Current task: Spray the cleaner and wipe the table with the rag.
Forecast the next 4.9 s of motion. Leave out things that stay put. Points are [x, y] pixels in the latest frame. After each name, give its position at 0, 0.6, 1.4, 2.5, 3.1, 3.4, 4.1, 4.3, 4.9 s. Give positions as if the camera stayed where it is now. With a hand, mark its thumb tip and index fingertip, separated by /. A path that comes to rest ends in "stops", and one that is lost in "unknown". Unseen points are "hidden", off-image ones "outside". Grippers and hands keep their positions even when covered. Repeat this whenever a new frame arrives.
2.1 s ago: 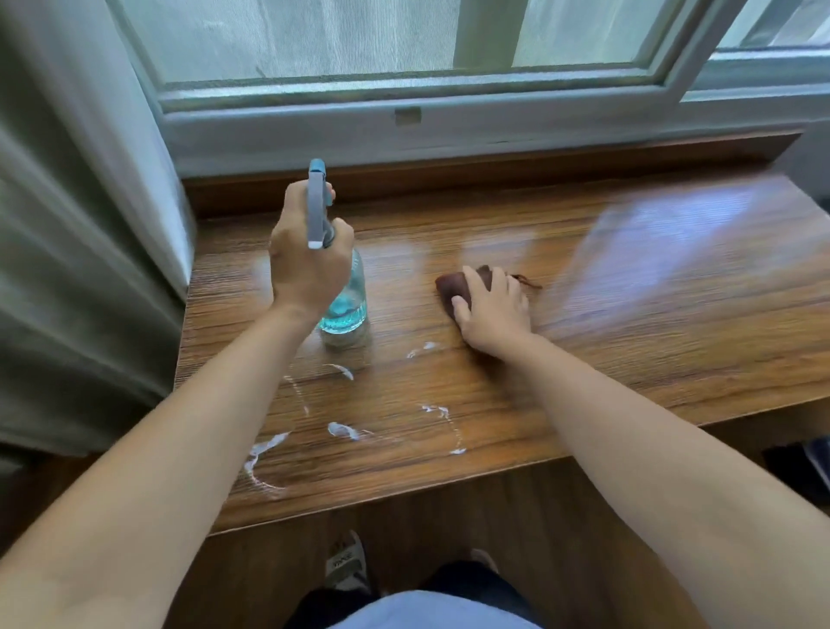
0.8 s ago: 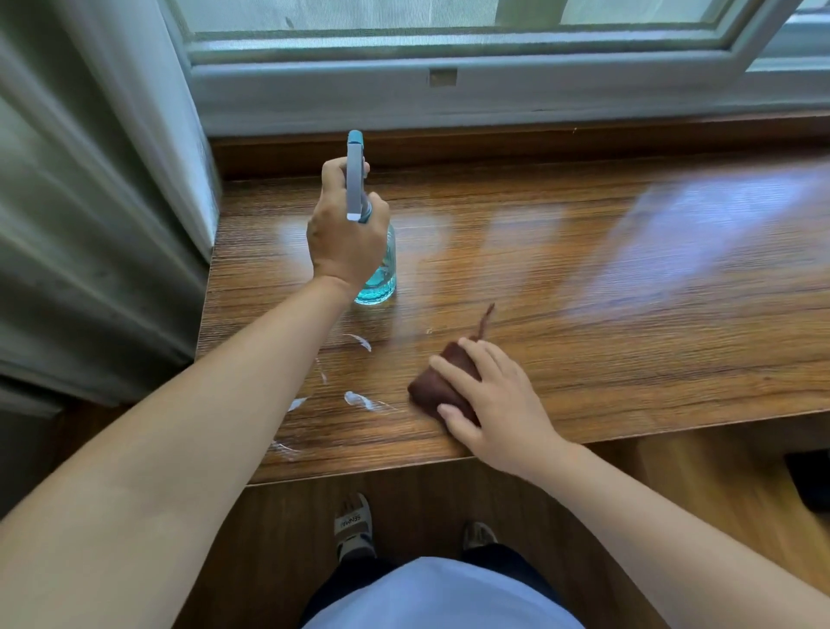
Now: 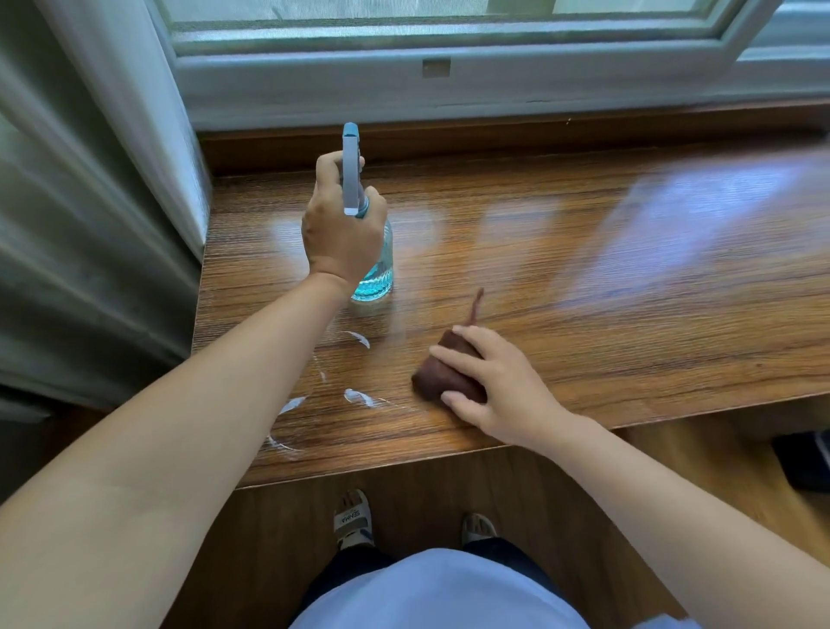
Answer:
teal spray bottle: [367, 237] [368, 238] [368, 238] [368, 237] [366, 233] [367, 226] [315, 315] [297, 342] [263, 527]
brown rag: [449, 368] [426, 288] [625, 370] [437, 296] [400, 176] [420, 244] [378, 204] [383, 261] [459, 368]
left hand: [374, 187]/[351, 160] [370, 187]/[349, 161] [372, 187]/[350, 157] [372, 194]/[355, 163] [362, 196]/[347, 166] [350, 181]/[342, 151] [298, 248]/[293, 220] [296, 270]/[293, 247] [305, 445]/[306, 442]
right hand: [446, 396]/[436, 349] [414, 303]/[417, 270] [616, 381]/[630, 347] [428, 311]/[438, 275] [390, 194]/[400, 170] [420, 266]/[410, 229] [372, 226]/[365, 197] [381, 283]/[372, 246] [446, 393]/[460, 357]

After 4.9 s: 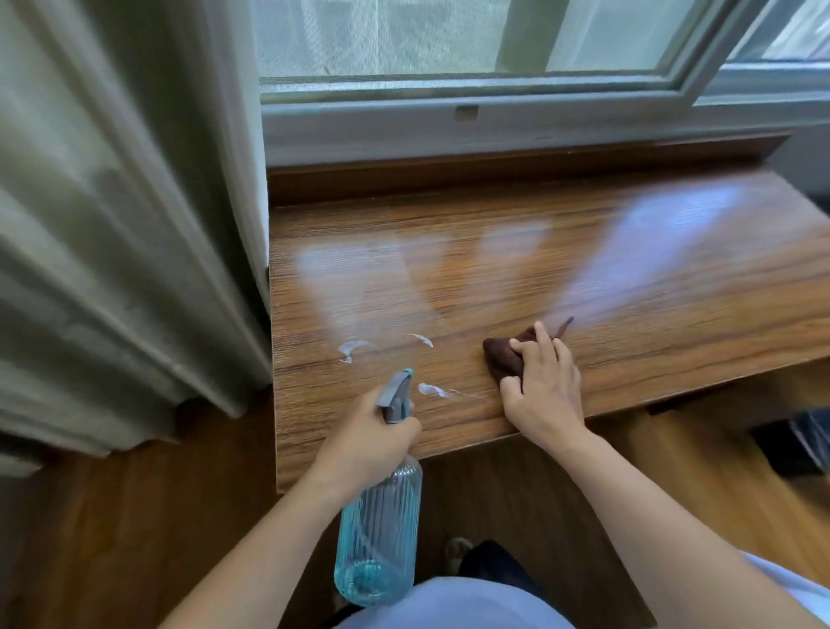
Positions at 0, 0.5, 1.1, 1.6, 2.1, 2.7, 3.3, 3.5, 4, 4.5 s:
teal spray bottle: [385, 499] [426, 547] [343, 434] [301, 358] [305, 358] [306, 358] [306, 357] [308, 357] [313, 327] [297, 289]
brown rag: [516, 357] [518, 356] [517, 354] [446, 396] [414, 300] [418, 307] [438, 406] [424, 360] [380, 210] [403, 261]
left hand: [412, 424]/[409, 422] [453, 465]/[452, 458] [333, 371]/[329, 350] [308, 304]/[295, 278] [306, 309]/[292, 282] [308, 309]/[287, 283] [307, 312]/[288, 284] [308, 312]/[288, 283] [311, 287]/[292, 259] [298, 253]/[282, 225]
right hand: [508, 379]/[514, 348] [506, 367]/[514, 337] [506, 366]/[512, 336] [438, 413]/[438, 368] [406, 313]/[404, 284] [409, 320]/[409, 288] [437, 432]/[431, 382] [420, 375]/[418, 336] [368, 216]/[381, 196] [398, 271]/[405, 245]

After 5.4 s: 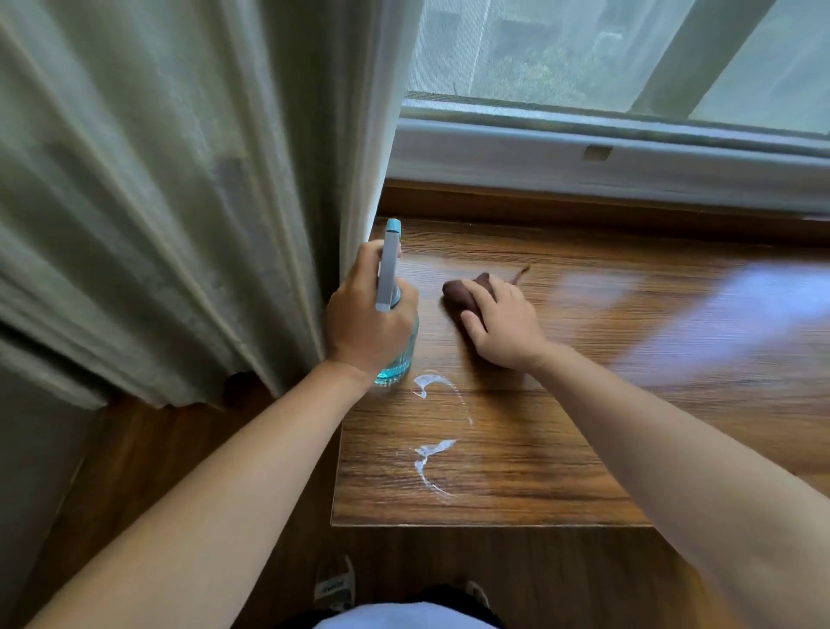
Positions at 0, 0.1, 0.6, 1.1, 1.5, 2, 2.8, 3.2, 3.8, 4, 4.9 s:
teal spray bottle: [394, 324] [392, 324] [361, 527] outside outside [359, 435] [359, 385] [357, 384] [360, 383] [340, 361] [272, 353]
brown rag: [472, 300] [479, 327] [505, 390] [506, 391] [506, 390] [475, 456] [433, 372] [435, 390] [437, 478] [410, 451] [354, 468]
left hand: [408, 276]/[394, 254] [409, 277]/[396, 256] [402, 431]/[403, 418] [411, 530]/[418, 521] [415, 593]/[423, 580] [366, 380]/[352, 344] [368, 335]/[358, 302] [365, 333]/[358, 304] [369, 336]/[358, 307] [343, 312]/[335, 278] [264, 298]/[254, 259]
right hand: [464, 316]/[467, 286] [473, 346]/[475, 311] [499, 409]/[503, 366] [497, 408]/[504, 365] [497, 410]/[504, 367] [468, 482]/[467, 428] [423, 391]/[430, 348] [423, 407]/[433, 369] [430, 513]/[432, 457] [397, 471]/[405, 425] [347, 494]/[349, 447]

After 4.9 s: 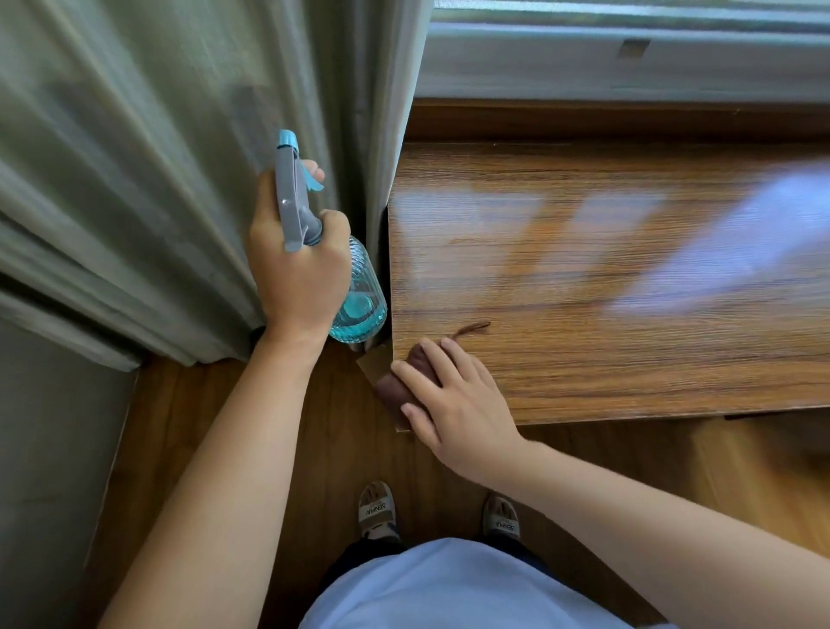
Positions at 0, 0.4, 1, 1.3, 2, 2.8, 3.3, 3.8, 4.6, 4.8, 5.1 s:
teal spray bottle: [338, 266] [329, 270] [366, 254] [376, 247] [437, 208] [400, 232] [395, 218] [387, 233] [436, 265] [451, 270] [521, 280]
brown rag: [412, 380] [415, 237] [506, 283] [432, 228] [429, 195] [431, 149] [417, 203] [409, 162] [506, 292] [519, 309] [551, 318]
left hand: [326, 210]/[314, 168] [301, 217]/[295, 167] [368, 198]/[360, 161] [372, 197]/[367, 159] [436, 173]/[432, 130] [390, 198]/[376, 175] [385, 182]/[373, 159] [380, 196]/[368, 169] [454, 220]/[459, 176] [470, 224]/[478, 177] [547, 234]/[564, 183]
right hand: [411, 402]/[405, 363] [405, 250]/[411, 233] [497, 292]/[507, 269] [422, 238]/[427, 217] [426, 213]/[421, 189] [419, 164]/[430, 140] [414, 228]/[408, 187] [398, 178]/[404, 149] [493, 314]/[505, 273] [497, 332]/[519, 292] [528, 336]/[550, 300]

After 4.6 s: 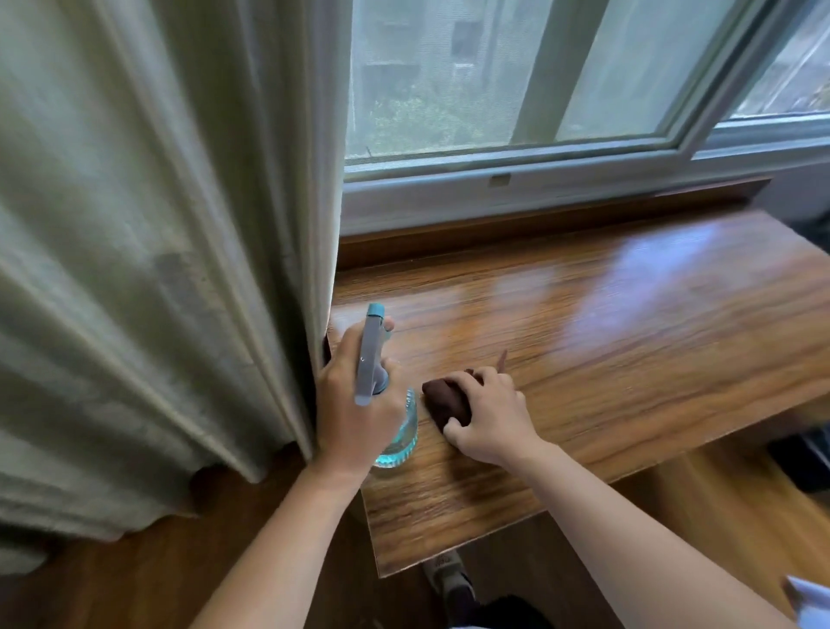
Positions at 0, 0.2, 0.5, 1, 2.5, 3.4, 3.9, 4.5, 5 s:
teal spray bottle: [386, 405] [400, 407] [453, 406] [624, 384] [764, 249] [781, 248] [746, 229] [697, 203] [680, 201]
brown rag: [454, 398] [469, 413] [499, 415] [644, 368] [768, 248] [769, 219] [728, 221] [753, 233] [744, 222]
left hand: [394, 359]/[391, 324] [409, 361]/[407, 325] [475, 361]/[478, 322] [653, 342]/[664, 308] [784, 217]/[791, 194] [798, 216]/[803, 193] [763, 195]/[761, 178] [719, 168]/[707, 158] [701, 165]/[688, 164]
right hand: [447, 423]/[448, 380] [455, 441]/[465, 396] [483, 438]/[494, 397] [648, 382]/[637, 344] [773, 255]/[762, 236] [774, 223]/[765, 215] [728, 226]/[717, 211] [758, 238]/[745, 222] [745, 226]/[737, 213]

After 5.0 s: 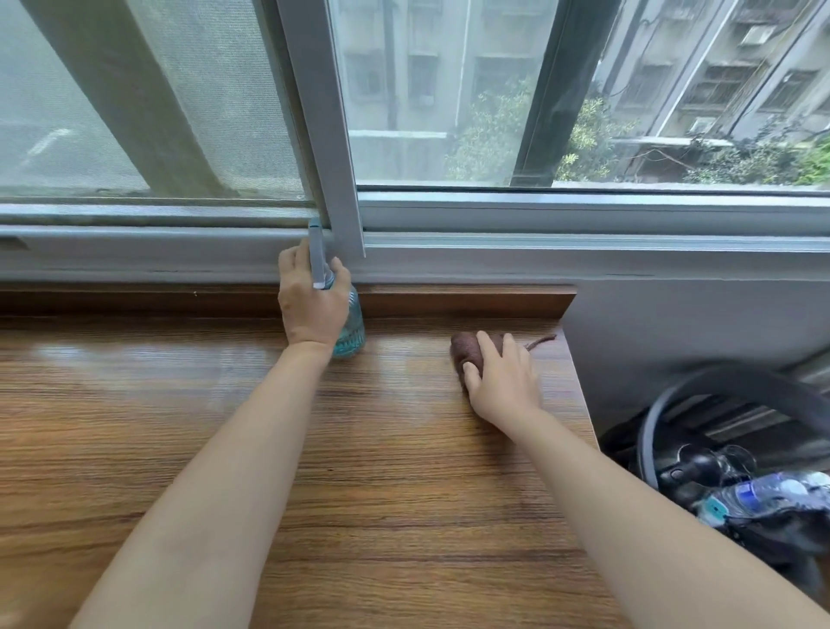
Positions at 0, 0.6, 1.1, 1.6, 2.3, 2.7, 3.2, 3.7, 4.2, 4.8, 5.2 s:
teal spray bottle: [338, 305] [317, 305] stops
brown rag: [480, 354] [389, 368] [360, 413] [232, 339] [379, 395] [435, 420] [475, 430] [472, 449] [494, 401] [473, 447] [470, 441]
left hand: [331, 261]/[319, 256] [311, 371]/[250, 353] [237, 446]/[233, 442] [142, 487]/[144, 478] [324, 405]/[327, 389] [420, 430]/[410, 415] [444, 439]/[458, 419] [443, 465]/[443, 435] [441, 383]/[443, 385] [413, 457]/[427, 449] [420, 417]/[396, 390]
right hand: [469, 361]/[484, 335] [374, 386]/[388, 351] [343, 428]/[358, 387] [213, 355]/[228, 322] [369, 416]/[382, 375] [436, 446]/[436, 402] [486, 440]/[469, 409] [513, 449]/[506, 440] [557, 382]/[546, 378] [547, 463]/[530, 453] [515, 415]/[529, 399]

